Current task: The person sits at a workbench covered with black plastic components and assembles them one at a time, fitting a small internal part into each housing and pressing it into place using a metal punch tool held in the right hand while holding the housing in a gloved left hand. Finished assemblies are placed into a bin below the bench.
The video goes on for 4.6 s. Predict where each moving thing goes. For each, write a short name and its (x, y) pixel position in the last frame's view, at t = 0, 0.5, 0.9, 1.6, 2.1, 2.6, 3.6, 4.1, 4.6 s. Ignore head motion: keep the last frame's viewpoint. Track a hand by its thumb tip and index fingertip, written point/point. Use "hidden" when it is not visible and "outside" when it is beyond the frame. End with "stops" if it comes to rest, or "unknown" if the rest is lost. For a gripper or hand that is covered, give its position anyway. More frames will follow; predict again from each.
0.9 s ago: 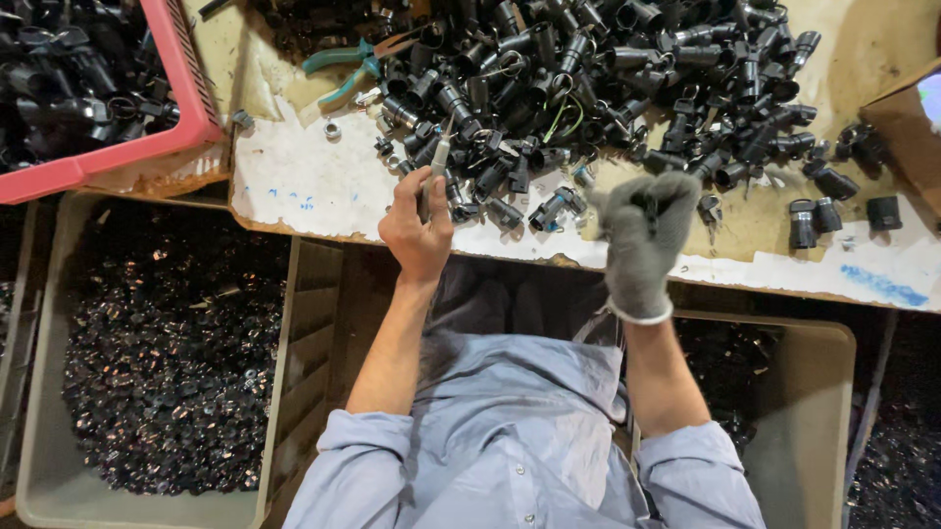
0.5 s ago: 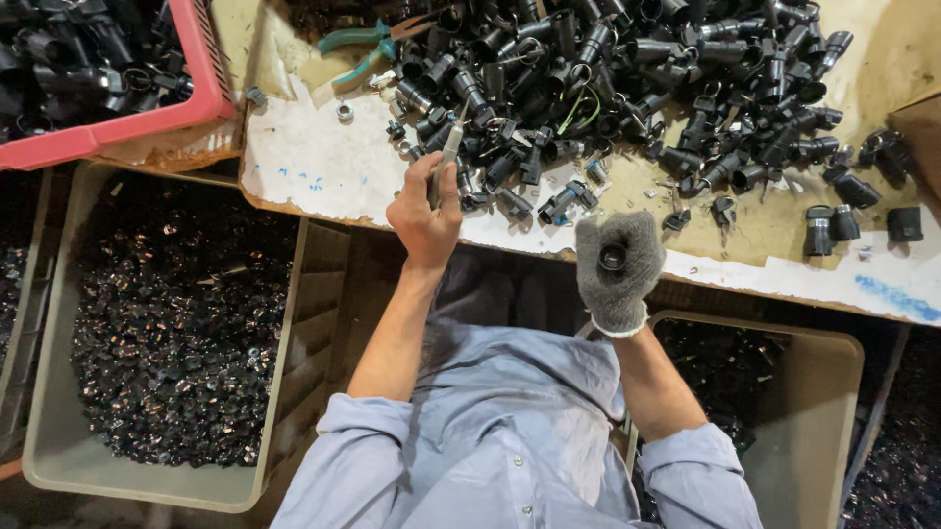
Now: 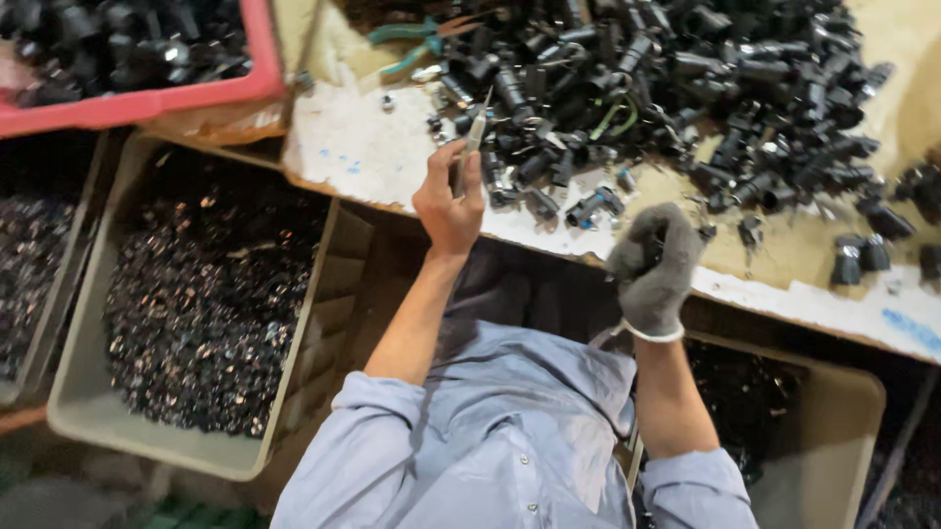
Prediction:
slim metal punch tool: (475, 135) (434, 118) (397, 112) (417, 121) stops
black cylindrical plastic housing: (648, 253) (661, 239) (670, 229) (683, 231) (546, 320) (566, 322) hidden hidden (642, 188)
left hand: (472, 155)/(457, 144) (436, 142)/(423, 131) (404, 121)/(385, 105) (443, 188)/(428, 175) (570, 334)/(565, 316) (570, 346)/(578, 357) (551, 300)/(548, 283) (234, 299)/(214, 303) outside
right hand: (684, 214)/(646, 233) (682, 251)/(659, 264) (652, 206)/(662, 221) (657, 216)/(660, 224) (556, 306)/(544, 293) (581, 322)/(567, 308) (519, 221)/(528, 205) (572, 185)/(581, 175) (610, 177)/(618, 174)

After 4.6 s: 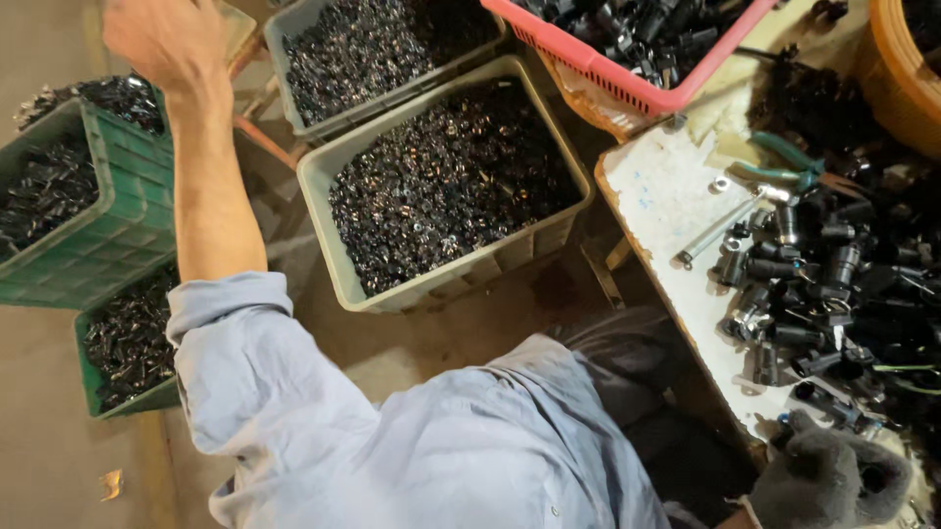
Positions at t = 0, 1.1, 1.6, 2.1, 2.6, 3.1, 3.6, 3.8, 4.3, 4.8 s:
slim metal punch tool: (720, 229) (720, 229) (720, 229) (720, 229) (720, 229) (706, 231) (703, 218) (677, 245) (703, 303) (720, 343)
black cylindrical plastic housing: (873, 476) outside outside outside outside outside outside outside outside hidden
left hand: outside (690, 427)/(679, 416) (697, 427)/(687, 412) (675, 455)/(676, 450) (712, 270)/(718, 243) (697, 248)/(709, 215) (673, 228)/(682, 209) (656, 252)/(672, 248) (668, 317)/(689, 309) (696, 354)/(713, 334)
right hand: (851, 436)/(858, 440) (922, 504)/(916, 514) (905, 483)/(893, 495) (892, 504)/outside (862, 502)/outside outside outside outside outside (880, 483)/(912, 492)

